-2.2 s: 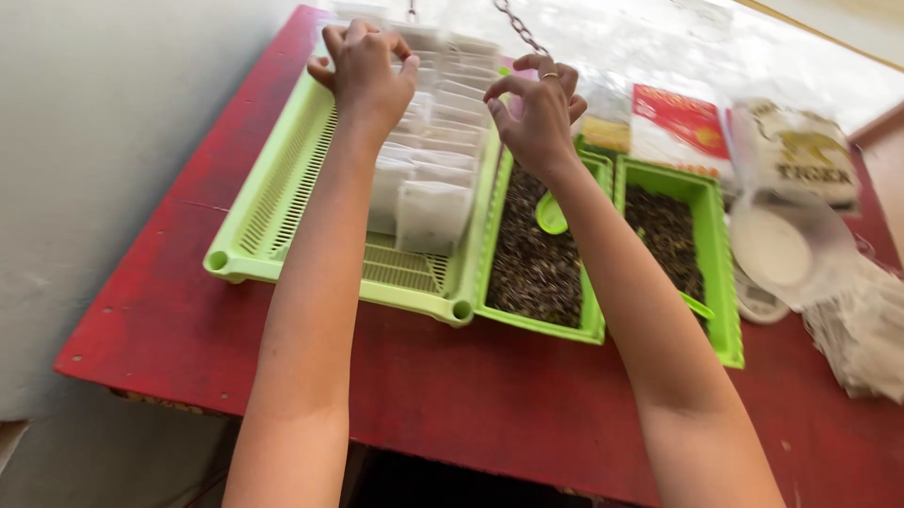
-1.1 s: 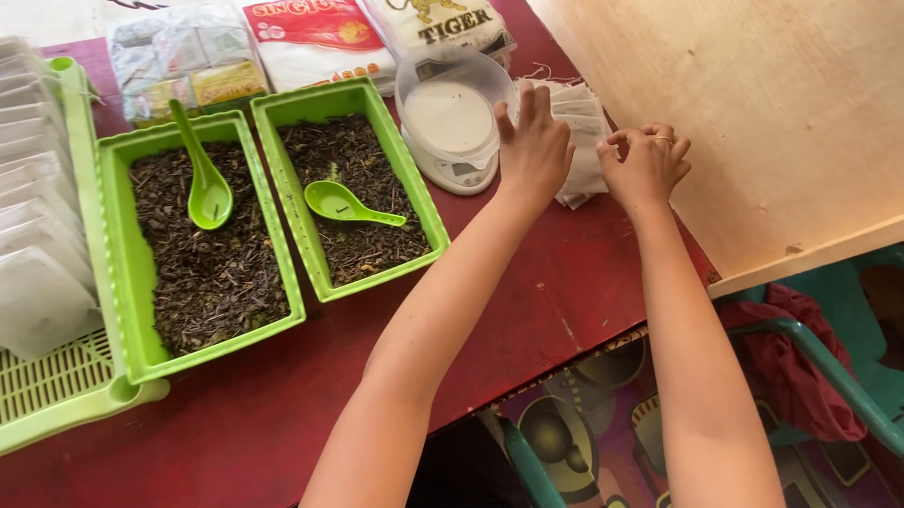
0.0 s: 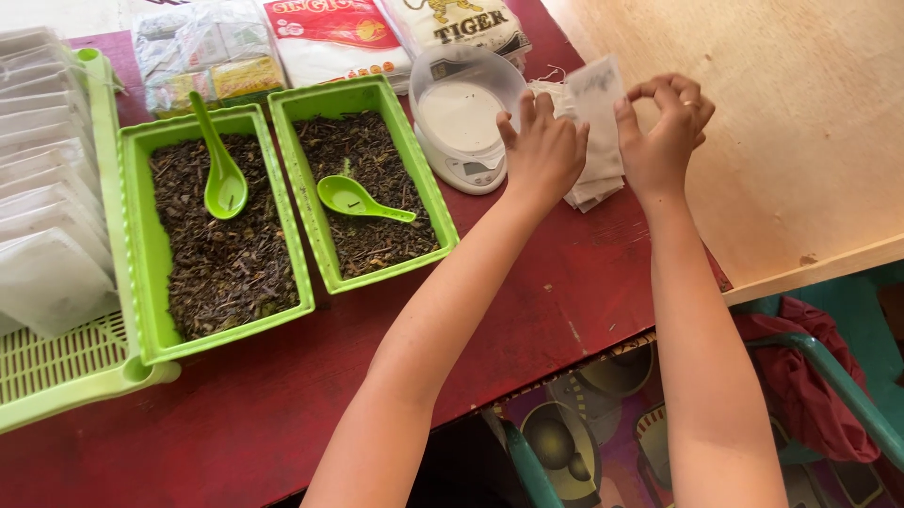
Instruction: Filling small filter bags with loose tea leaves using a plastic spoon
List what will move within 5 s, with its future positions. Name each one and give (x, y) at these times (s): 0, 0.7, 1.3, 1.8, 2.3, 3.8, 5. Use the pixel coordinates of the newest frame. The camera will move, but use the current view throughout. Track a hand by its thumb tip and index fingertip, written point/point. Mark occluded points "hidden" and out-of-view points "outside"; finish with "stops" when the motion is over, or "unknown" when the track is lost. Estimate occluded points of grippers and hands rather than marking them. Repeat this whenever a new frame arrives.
white filter bag: (597, 113) (217, 47) (186, 98) (195, 133) (201, 147) (193, 149) (185, 139)
left hand: (587, 129)/(567, 146) (164, 15)/outside (167, 67)/(169, 55) (183, 114)/(187, 115) (194, 117)/(203, 123) (197, 115)/(196, 120) (182, 111)/(180, 120)
right hand: (622, 104)/(625, 105) (268, 51)/(276, 48) (228, 65)/(237, 49) (223, 109)/(225, 100) (217, 124)/(222, 112) (194, 128)/(189, 106) (229, 101)/(222, 85)

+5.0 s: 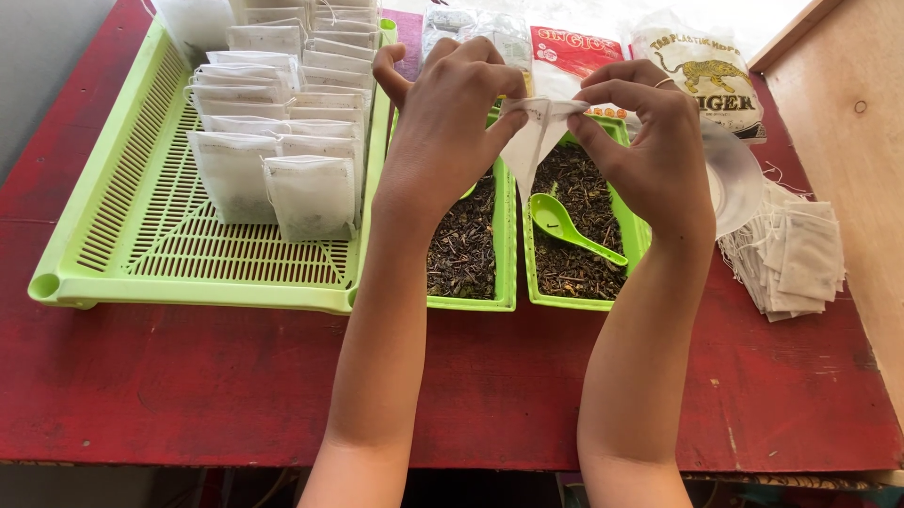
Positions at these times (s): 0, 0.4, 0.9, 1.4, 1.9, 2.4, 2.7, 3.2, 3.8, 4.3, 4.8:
white filter bag: (534, 138) (533, 142) (549, 142) (555, 129) (538, 132) (515, 146) (522, 149) (522, 146) (525, 141) (526, 141) (530, 151)
green plastic spoon: (571, 231) (571, 231) (571, 231) (571, 231) (571, 231) (571, 231) (570, 238) (580, 204) (584, 173) (582, 207) (584, 221)
left hand: (525, 112)/(519, 118) (530, 119)/(527, 123) (569, 169)/(542, 152) (501, 197)/(485, 167) (560, 174)/(541, 125) (505, 167)/(492, 170) (508, 171)/(506, 170) (506, 157)/(496, 167) (510, 170)/(508, 145) (510, 167)/(508, 141) (508, 170)/(513, 154)
right hand: (569, 117)/(571, 102) (556, 126)/(557, 118) (573, 113)/(580, 99) (597, 91)/(601, 81) (560, 121)/(571, 105) (597, 222)/(608, 221) (586, 256)/(604, 251) (591, 194)/(613, 194) (608, 148)/(622, 144) (594, 179)/(604, 174) (597, 175)/(601, 191)

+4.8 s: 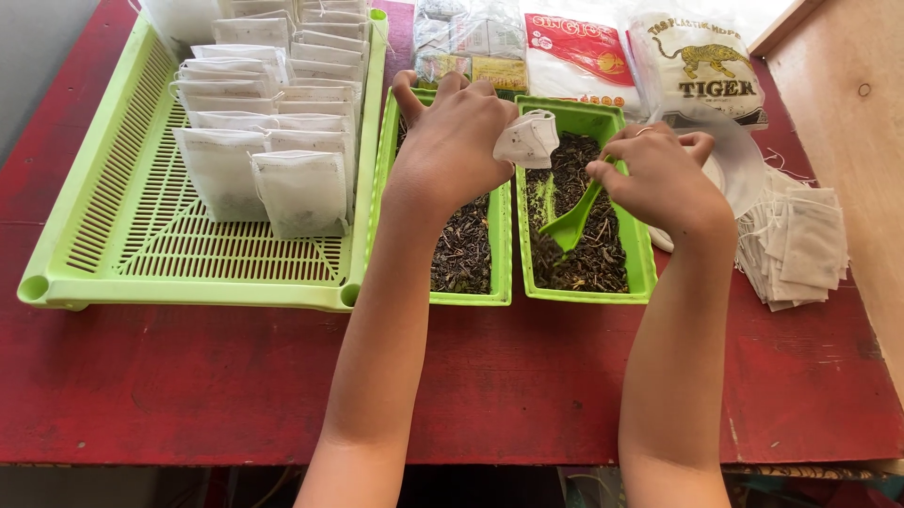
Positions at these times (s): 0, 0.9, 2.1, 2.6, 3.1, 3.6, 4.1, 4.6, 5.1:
white filter bag: (523, 143) (523, 157) (545, 134) (524, 93) (554, 92) (585, 84) (605, 55) stops
green plastic spoon: (579, 213) (635, 151) (653, 74) (582, 211) (584, 235) stops
left hand: (501, 163)/(506, 146) (499, 188)/(496, 160) (558, 156)/(528, 151) (543, 105)/(501, 105) (581, 92)/(540, 98) (560, 143)/(529, 135) (544, 129)/(544, 140) (577, 139)/(546, 134) (601, 148)/(543, 129)
right hand: (592, 165)/(598, 182) (729, 87)/(704, 112) (755, 63)/(731, 78) (607, 167)/(617, 181) (564, 161)/(569, 137) (597, 120)/(587, 116) (607, 114)/(608, 104) (595, 127)/(594, 117) (604, 117)/(611, 111)

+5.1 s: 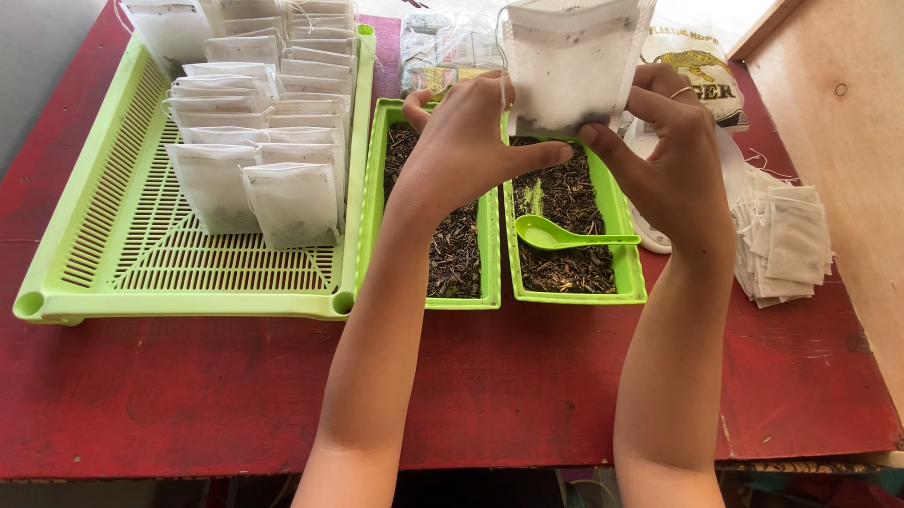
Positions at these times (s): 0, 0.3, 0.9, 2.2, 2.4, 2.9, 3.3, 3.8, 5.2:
white filter bag: (572, 68) (576, 73) (581, 91) (575, 159) (561, 166) (558, 157) (555, 156) (554, 175) (535, 150)
left hand: (577, 153)/(522, 136) (557, 148)/(522, 140) (559, 136)/(534, 149) (583, 133)/(563, 126) (558, 125)/(557, 125) (567, 139)/(528, 105) (551, 125)/(547, 128) (561, 156)/(546, 149) (498, 171)/(493, 167)
right hand: (578, 124)/(586, 117) (585, 124)/(589, 112) (574, 139)/(580, 124) (572, 135)/(589, 120) (606, 130)/(578, 117) (579, 128)/(591, 121) (582, 135)/(600, 120) (575, 146)/(589, 137) (593, 237)/(606, 228)

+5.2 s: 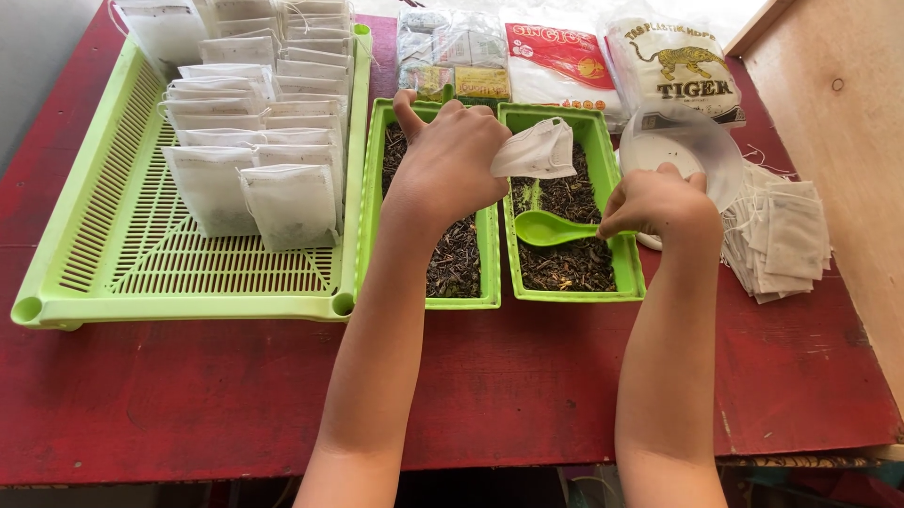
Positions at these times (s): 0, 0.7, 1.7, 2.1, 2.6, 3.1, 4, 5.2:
white filter bag: (534, 151) (539, 151) (538, 158) (535, 170) (516, 188) (541, 175) (509, 141) (544, 125)
green plastic spoon: (565, 229) (582, 165) (585, 199) (597, 191) (627, 147) (625, 116) (583, 204) (577, 250)
left hand: (497, 171)/(492, 168) (495, 173)/(498, 171) (496, 179)/(495, 177) (496, 181)/(494, 177) (457, 191)/(474, 189) (534, 209)/(501, 197) (500, 164)/(469, 172) (538, 154)/(508, 170)
right hand: (593, 237)/(605, 228) (585, 146)/(601, 134) (591, 160)/(603, 161) (612, 149)/(620, 157) (679, 91)/(669, 93) (680, 70)/(683, 87) (593, 161)/(615, 153) (625, 210)/(640, 220)

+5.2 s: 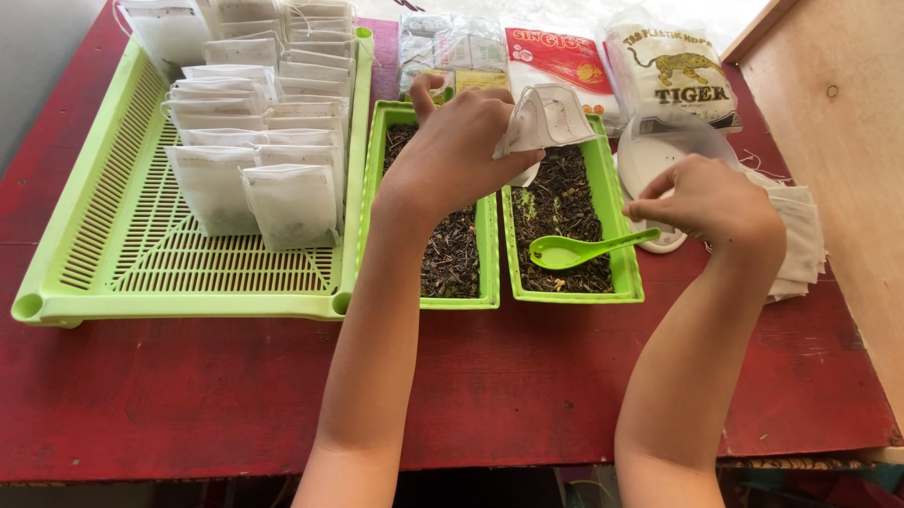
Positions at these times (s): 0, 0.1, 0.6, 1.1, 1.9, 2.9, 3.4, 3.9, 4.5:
white filter bag: (544, 127) (545, 128) (541, 122) (555, 98) (558, 90) (570, 85) (569, 99) (553, 130) (514, 141)
left hand: (538, 156)/(508, 171) (539, 150)/(509, 175) (555, 131)/(502, 163) (527, 138)/(522, 149) (547, 163)/(509, 162) (534, 150)/(507, 169) (547, 163)/(500, 164) (540, 121)/(522, 152) (495, 132)/(488, 139)
right hand: (623, 211)/(638, 221) (602, 197)/(614, 199) (547, 143)/(557, 145) (562, 145)/(562, 95) (541, 156)/(550, 146) (552, 155)/(562, 150) (555, 155)/(557, 141) (561, 145)/(563, 134) (551, 131)/(565, 132)

